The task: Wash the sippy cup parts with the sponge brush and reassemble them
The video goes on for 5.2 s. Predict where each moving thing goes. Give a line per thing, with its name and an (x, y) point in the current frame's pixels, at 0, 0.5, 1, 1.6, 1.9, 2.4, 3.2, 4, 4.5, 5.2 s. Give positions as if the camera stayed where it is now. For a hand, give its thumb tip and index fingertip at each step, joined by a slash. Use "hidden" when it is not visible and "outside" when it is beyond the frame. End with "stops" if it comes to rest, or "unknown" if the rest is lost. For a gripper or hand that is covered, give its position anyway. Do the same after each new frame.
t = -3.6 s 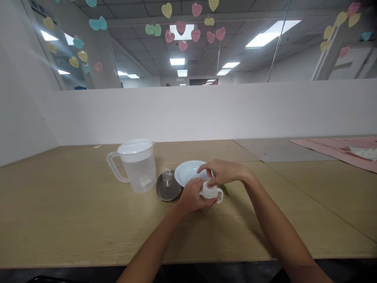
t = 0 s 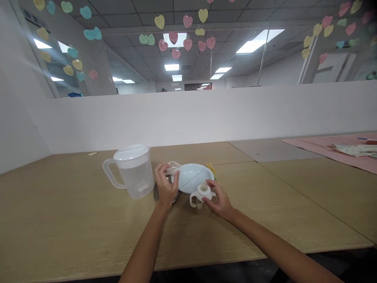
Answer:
clear dome cap: (173, 168) (203, 188) (203, 187) (204, 187) (204, 186) (203, 186) (205, 187) (223, 175) (207, 178) hidden
left hand: (175, 172)/(169, 166) (204, 193)/(205, 181) (201, 190)/(205, 180) (205, 192)/(205, 181) (199, 194)/(189, 173) (206, 200)/(201, 177) (210, 203)/(201, 194) (213, 205)/(202, 193) stops
right hand: (204, 198)/(206, 183) (204, 200)/(211, 178) (204, 198)/(208, 180) (205, 198)/(208, 181) (211, 197)/(214, 176) (211, 195)/(207, 183) (206, 198)/(206, 181) (218, 183)/(222, 169) (212, 183)/(208, 172) (212, 182)/(206, 183)

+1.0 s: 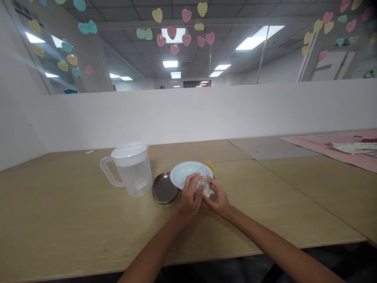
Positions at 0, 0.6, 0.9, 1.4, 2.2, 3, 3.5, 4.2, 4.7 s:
clear dome cap: (202, 185) (202, 185) (203, 184) (202, 184) (203, 184) (222, 172) (205, 175) hidden hidden
left hand: (200, 187)/(203, 178) (204, 190)/(204, 179) (197, 192)/(187, 170) (205, 197)/(199, 175) (209, 201)/(200, 191) (212, 203)/(201, 191) (212, 203)/(203, 190) (211, 203)/(203, 189) (210, 200)/(203, 190)
right hand: (203, 196)/(207, 178) (204, 196)/(207, 178) (210, 195)/(213, 174) (209, 193)/(205, 181) (205, 195)/(204, 179) (217, 181)/(221, 167) (211, 180)/(206, 169) (211, 180)/(205, 181) (203, 194)/(205, 186)

